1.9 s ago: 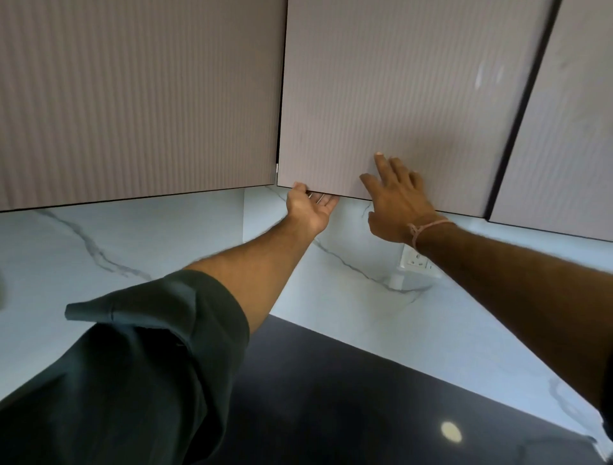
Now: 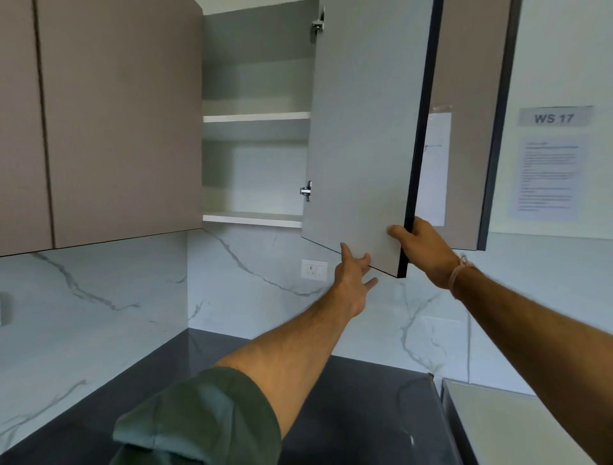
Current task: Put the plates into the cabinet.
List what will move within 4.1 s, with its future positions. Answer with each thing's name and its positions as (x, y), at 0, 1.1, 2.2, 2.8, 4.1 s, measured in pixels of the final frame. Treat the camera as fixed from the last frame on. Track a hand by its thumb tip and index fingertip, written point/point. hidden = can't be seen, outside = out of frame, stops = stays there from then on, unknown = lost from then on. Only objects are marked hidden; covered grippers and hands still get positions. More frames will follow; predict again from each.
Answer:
ribbed taupe cabinet door: (366, 125) (358, 154) stops
left hand: (354, 247)/(359, 252) (436, 333)/(407, 311) outside outside outside
right hand: (389, 224)/(387, 218) (471, 345)/(475, 333) outside outside outside

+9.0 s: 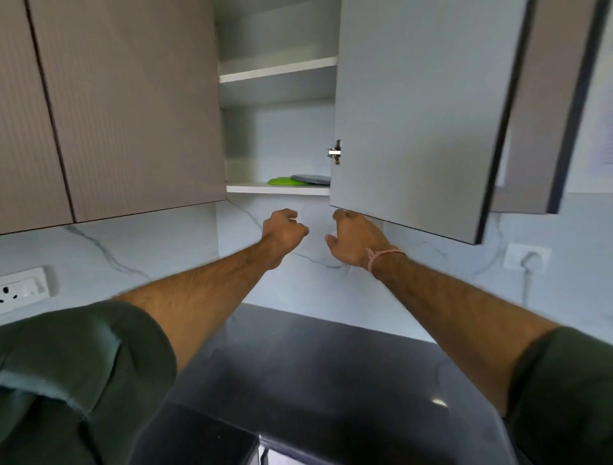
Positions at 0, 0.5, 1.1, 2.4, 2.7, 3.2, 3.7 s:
pair of beige plates: hidden outside outside outside outside outside (441, 449)
left hand: (308, 228)/(295, 214) (448, 406)/(434, 377) outside outside outside outside outside
right hand: (327, 234)/(336, 216) (484, 417)/(493, 386) outside outside outside outside outside

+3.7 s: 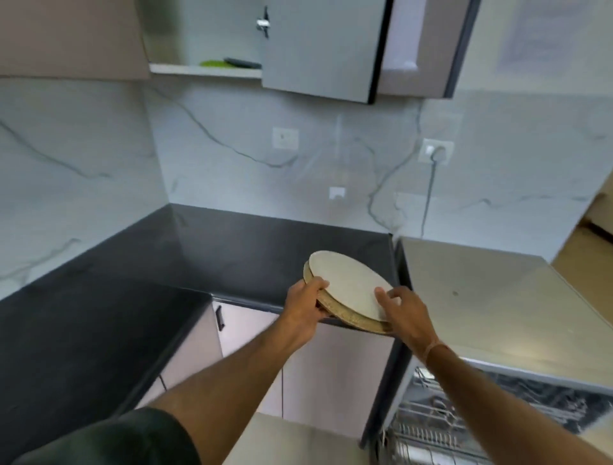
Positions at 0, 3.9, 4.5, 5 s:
pair of beige plates: (351, 290) (185, 54) stops
left hand: (328, 285)/(330, 278) (169, 27)/(167, 37) (193, 42)/(193, 52) (237, 101)/(228, 101)
right hand: (376, 288)/(384, 298) (199, 46)/(202, 48) (221, 60)/(227, 60) (263, 106)/(276, 101)

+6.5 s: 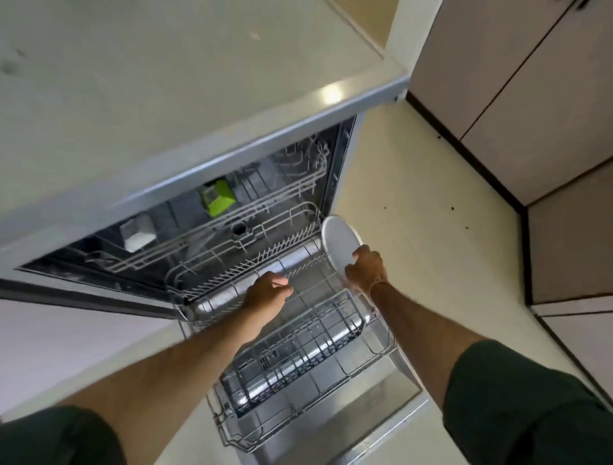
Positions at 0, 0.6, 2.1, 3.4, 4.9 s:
white rimmed plate: (342, 246) (339, 233) hidden hidden hidden
right hand: (351, 269)/(354, 257) (343, 256)/(349, 238) unknown

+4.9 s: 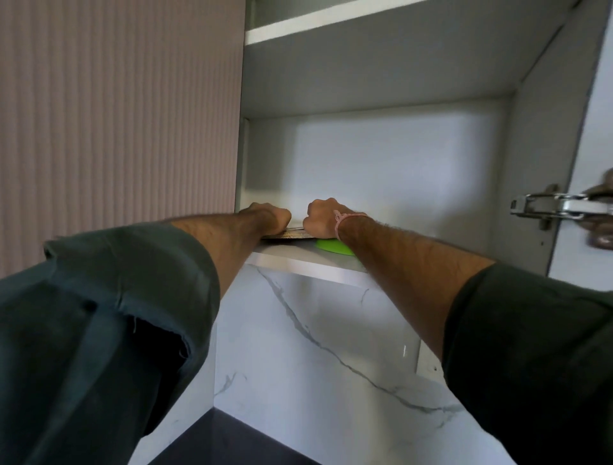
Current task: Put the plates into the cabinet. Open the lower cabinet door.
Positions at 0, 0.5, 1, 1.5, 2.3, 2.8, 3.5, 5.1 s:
ribbed taupe cabinet door: (592, 163) (592, 163) (592, 163) outside outside (396, 90) (395, 156) hidden
left hand: (284, 219)/(272, 228) (332, 239)/(313, 244) unknown
right hand: (311, 222)/(312, 222) (368, 250)/(363, 227) unknown

